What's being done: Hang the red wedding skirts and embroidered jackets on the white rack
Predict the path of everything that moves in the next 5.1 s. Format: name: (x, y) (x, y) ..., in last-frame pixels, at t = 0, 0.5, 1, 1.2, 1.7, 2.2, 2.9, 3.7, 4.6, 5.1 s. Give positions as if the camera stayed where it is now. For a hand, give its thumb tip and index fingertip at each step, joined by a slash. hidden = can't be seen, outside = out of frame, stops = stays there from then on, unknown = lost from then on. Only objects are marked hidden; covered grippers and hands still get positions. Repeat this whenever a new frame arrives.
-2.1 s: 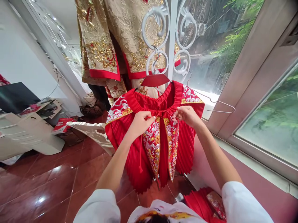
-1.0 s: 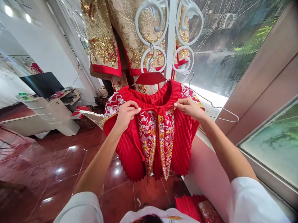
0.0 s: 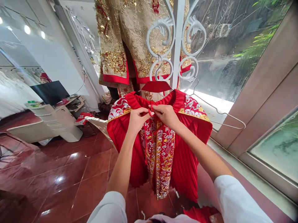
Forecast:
red pleated skirt with embroidered panels: (157, 141) (159, 138) (164, 140) (163, 139) (160, 145) (161, 144) (160, 138) (162, 135) (164, 138) (161, 137)
left hand: (154, 113)/(151, 114) (156, 116)/(156, 116) (155, 114)/(151, 114) (158, 111)/(153, 112) (156, 116)/(150, 117) (153, 115)/(147, 116) (139, 113)/(140, 110) (127, 88)/(125, 98) (135, 98)/(133, 99) (152, 118)/(152, 117)
right hand: (153, 110)/(149, 112) (158, 112)/(156, 114) (172, 111)/(174, 111) (175, 110)/(176, 108) (173, 113)/(173, 110) (172, 115)/(175, 112) (197, 151)/(193, 134) (185, 94)/(179, 92) (188, 100)/(189, 88) (171, 116)/(171, 119)

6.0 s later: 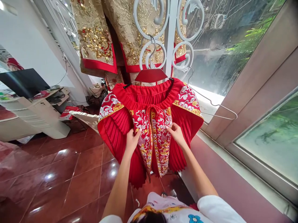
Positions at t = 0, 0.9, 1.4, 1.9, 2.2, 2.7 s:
red pleated skirt with embroidered panels: (153, 127) (150, 130) (151, 129) (149, 131) (187, 124) hidden
left hand: (140, 131)/(139, 130) (121, 92)/(123, 93) (123, 85)/(125, 84) (140, 99)/(134, 86) (236, 180)/(239, 183) outside
right hand: (168, 127)/(170, 128) (176, 87)/(174, 86) (175, 81)/(176, 81) (189, 85)/(187, 91) (238, 169)/(228, 162) unknown

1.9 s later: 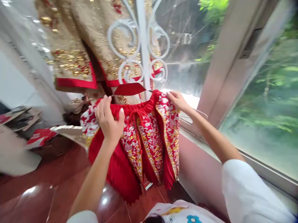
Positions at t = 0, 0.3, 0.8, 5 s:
left hand: (123, 112)/(115, 100) (219, 172)/(222, 173) outside (114, 96)/(118, 96)
right hand: (167, 93)/(166, 99) (219, 161)/(211, 156) unknown

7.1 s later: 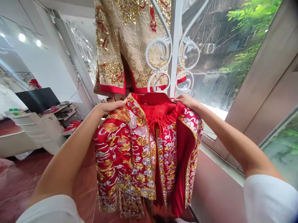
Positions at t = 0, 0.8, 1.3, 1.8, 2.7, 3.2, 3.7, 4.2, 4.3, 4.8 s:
red pleated skirt with embroidered panels: (169, 152) (169, 152) (167, 154) (171, 152) (171, 153) (178, 160) (175, 162) (169, 153) (169, 153) (166, 153)
red jacket with gold and silver embroidery: (128, 149) (130, 136) (132, 131) (134, 126) (134, 122) (139, 120) (138, 123) (132, 127) (131, 126) (127, 132)
right hand: (171, 103)/(178, 106) (181, 92)/(174, 100) unknown

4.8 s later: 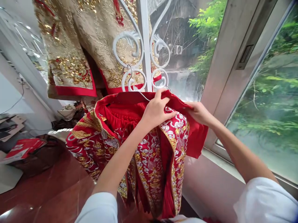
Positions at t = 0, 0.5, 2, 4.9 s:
red pleated skirt with embroidered panels: (151, 155) (155, 156) (141, 140) hidden
red jacket with gold and silver embroidery: (102, 142) (111, 144) (114, 148) (117, 146)
left hand: (176, 112)/(171, 105) (167, 104)/(170, 101) (167, 129)/(168, 124) unknown
right hand: (185, 109)/(179, 108) (199, 120)/(189, 114) (166, 159)/(167, 143) (181, 113)/(177, 111)

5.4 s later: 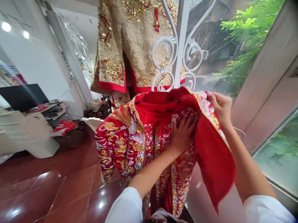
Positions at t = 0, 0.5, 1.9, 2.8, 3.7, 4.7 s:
red jacket with gold and silver embroidery: (142, 142) (157, 144) (160, 148) (163, 148) (155, 135) (153, 133)
left hand: (194, 132)/(197, 120) (144, 133)/(144, 126) (140, 98)/(137, 105) (160, 141)/(160, 144) (146, 186)/(146, 191) (169, 190)/(169, 195)
right hand: (206, 93)/(209, 106) (206, 113)/(201, 107) (177, 97)/(179, 102) (166, 142)/(170, 149) (186, 170)/(191, 167) (177, 189)/(177, 176)

